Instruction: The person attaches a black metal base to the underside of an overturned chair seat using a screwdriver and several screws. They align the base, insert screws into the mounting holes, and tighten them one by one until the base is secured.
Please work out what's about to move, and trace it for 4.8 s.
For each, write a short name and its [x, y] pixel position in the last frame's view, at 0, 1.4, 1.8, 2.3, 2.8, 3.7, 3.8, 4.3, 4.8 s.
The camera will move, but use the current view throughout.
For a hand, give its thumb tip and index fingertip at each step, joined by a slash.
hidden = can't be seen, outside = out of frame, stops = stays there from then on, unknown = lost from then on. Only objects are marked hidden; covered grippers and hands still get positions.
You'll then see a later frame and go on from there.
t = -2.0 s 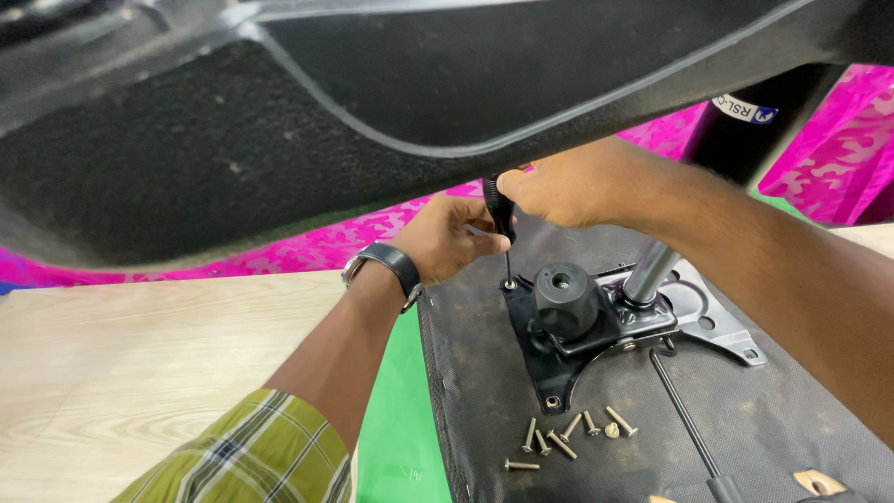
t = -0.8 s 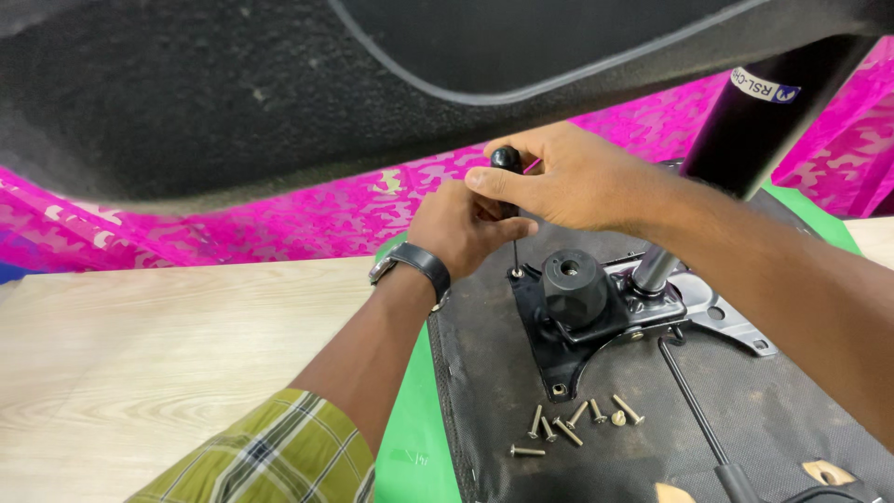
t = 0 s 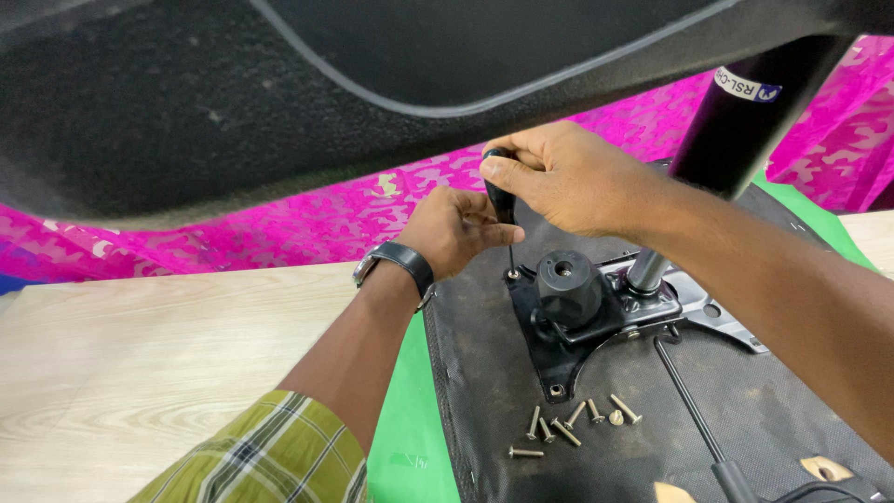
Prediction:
black-handled screwdriver: [504, 207] [516, 205] [525, 204] [522, 206] [522, 207] [520, 208] [522, 208] [524, 204] [523, 196]
left hand: [515, 240]/[498, 228] [518, 231]/[531, 203] [544, 234]/[513, 230] [521, 237]/[530, 218] [533, 232]/[529, 213] [516, 228]/[529, 207] [516, 230]/[525, 205] [526, 229]/[515, 206] [524, 222]/[515, 197]
right hand: [483, 167]/[472, 166] [522, 164]/[511, 143] [503, 169]/[503, 163] [524, 171]/[515, 142] [520, 178]/[525, 160] [523, 174]/[512, 154] [515, 173]/[512, 164] [512, 167]/[515, 180] [511, 157]/[504, 153]

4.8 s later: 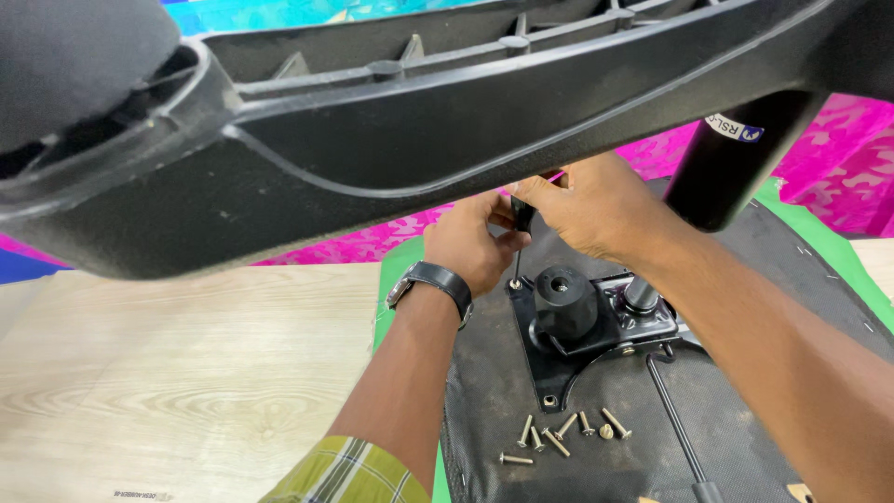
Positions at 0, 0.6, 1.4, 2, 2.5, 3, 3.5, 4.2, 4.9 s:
black-handled screwdriver: [522, 219] [521, 217] [527, 220] [535, 232] [529, 233] [525, 231] [530, 226] [526, 229] [525, 221]
left hand: [523, 242]/[516, 219] [519, 244]/[521, 204] [528, 241]/[519, 221] [533, 253]/[526, 220] [527, 251]/[517, 236] [523, 251]/[515, 234] [534, 247]/[517, 232] [534, 251]/[521, 235] [513, 247]/[530, 204]
right hand: [512, 184]/[506, 179] [513, 183]/[511, 184] [514, 175]/[513, 175] [525, 195]/[518, 183] [523, 204]/[518, 207] [515, 205]/[517, 210] [522, 192]/[529, 172] [518, 202]/[540, 164] [532, 200]/[539, 168]

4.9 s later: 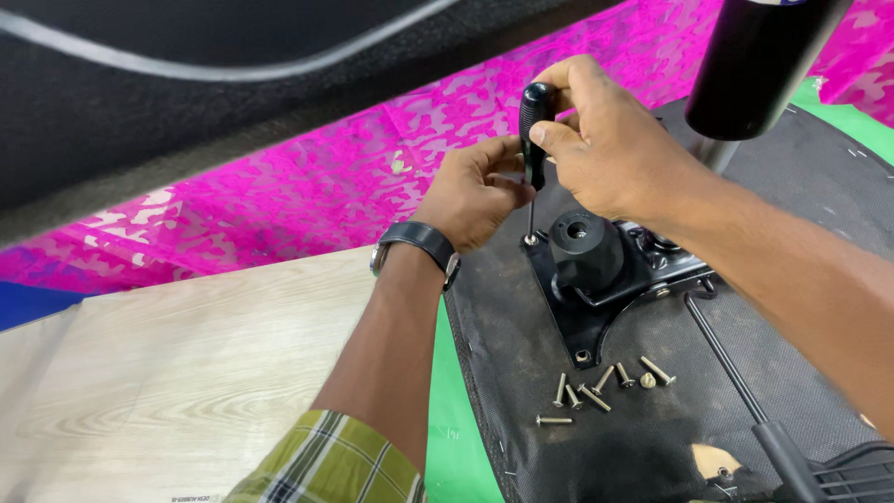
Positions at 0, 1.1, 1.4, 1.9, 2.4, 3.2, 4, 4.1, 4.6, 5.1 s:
black-handled screwdriver: [534, 158] [521, 167] [510, 171] [517, 173] [511, 171] [514, 180] [518, 155] [521, 164] [516, 173] [530, 167]
left hand: [525, 191]/[537, 140] [519, 194]/[528, 161] [526, 201]/[521, 182] [559, 184]/[514, 171] [520, 194]/[524, 164] [538, 203]/[517, 176] [536, 181]/[508, 182] [546, 179]/[520, 165] [519, 199]/[520, 148] [540, 195]/[524, 191]
right hand: [535, 128]/[539, 91] [509, 138]/[512, 104] [510, 140]/[490, 120] [479, 140]/[493, 156] [504, 136]/[487, 118] [481, 151]/[485, 116] [471, 160]/[496, 159] [480, 148]/[509, 168] [510, 143]/[495, 120] [499, 135]/[505, 143]

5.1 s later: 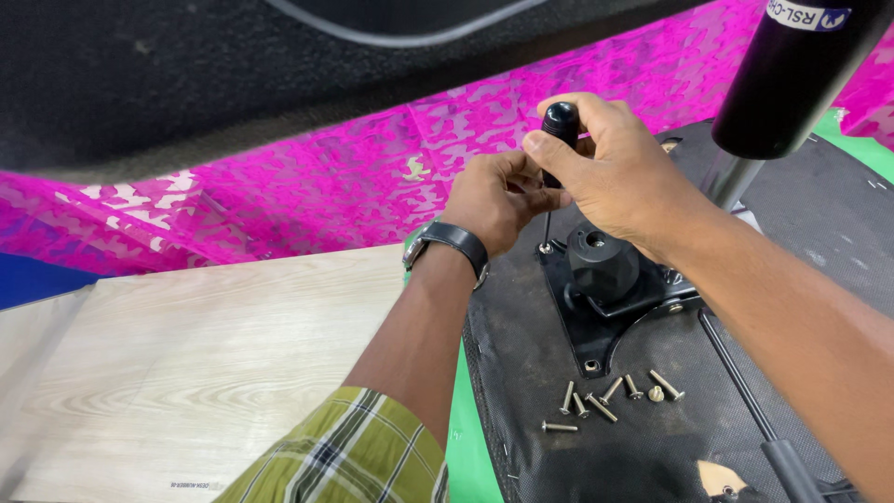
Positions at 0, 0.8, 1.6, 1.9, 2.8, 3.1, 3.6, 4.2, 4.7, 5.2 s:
black-handled screwdriver: [553, 173] [551, 177] [562, 167] [570, 168] [558, 175] [552, 170] [571, 170] [555, 173] [563, 187] [573, 169]
left hand: [560, 202]/[544, 197] [539, 250]/[543, 241] [546, 249]/[541, 244] [546, 249]/[545, 239] [551, 253]/[543, 244] [548, 251]/[544, 244] [549, 250]/[544, 244] [543, 249]/[548, 239] [555, 251]/[551, 241] [552, 255]/[549, 239]
right hand: [527, 140]/[532, 148] [526, 146]/[540, 150] [535, 149]/[575, 158] [540, 143]/[576, 153] [525, 141]/[557, 77] [541, 144]/[563, 119] [535, 127]/[560, 116] [538, 153]/[557, 129] [525, 165]/[557, 153] [544, 142]/[580, 146]

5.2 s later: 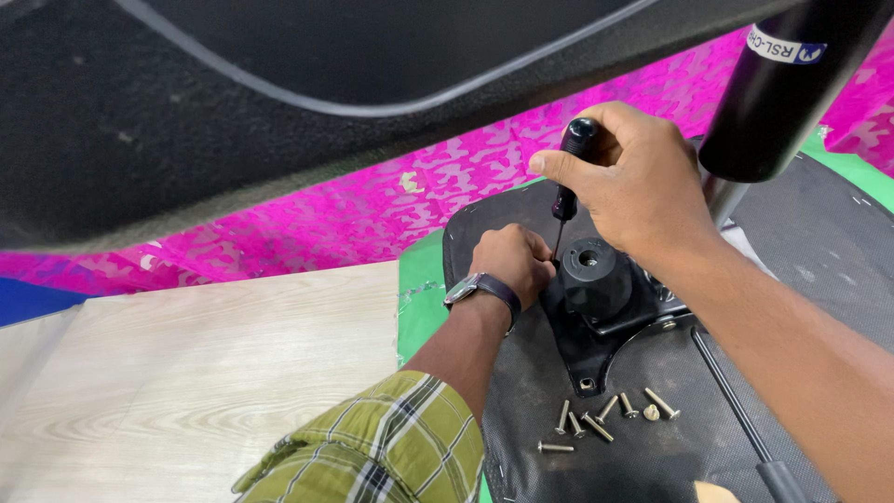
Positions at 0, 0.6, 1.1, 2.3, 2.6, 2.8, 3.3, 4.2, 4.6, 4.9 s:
right hand: [539, 163]/[574, 167] [540, 158]/[579, 165] [550, 149]/[569, 121] [531, 167]/[568, 166] [540, 152]/[585, 158] [545, 161]/[589, 174] [536, 165]/[582, 173] [534, 160]/[592, 167] stops

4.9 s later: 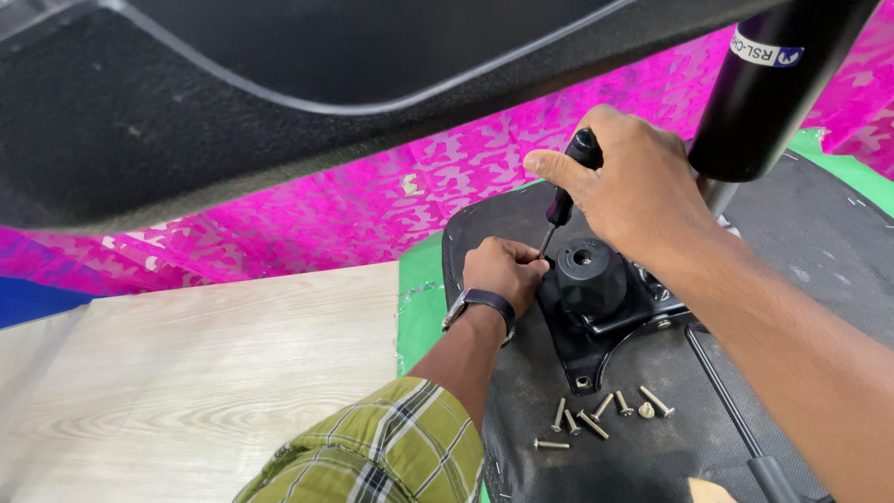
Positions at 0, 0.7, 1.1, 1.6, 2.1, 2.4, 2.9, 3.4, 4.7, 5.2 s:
black-handled screwdriver: [564, 194] [544, 196] [553, 195] [548, 201] [543, 208] stops
right hand: [530, 165]/[589, 174] [539, 170]/[530, 138] [542, 170]/[580, 159] [525, 183]/[546, 157] [523, 188]/[512, 157] [520, 190]/[572, 183] [535, 195]/[545, 160] [535, 202]/[516, 165] [521, 186]/[550, 171] [545, 197]/[522, 165]

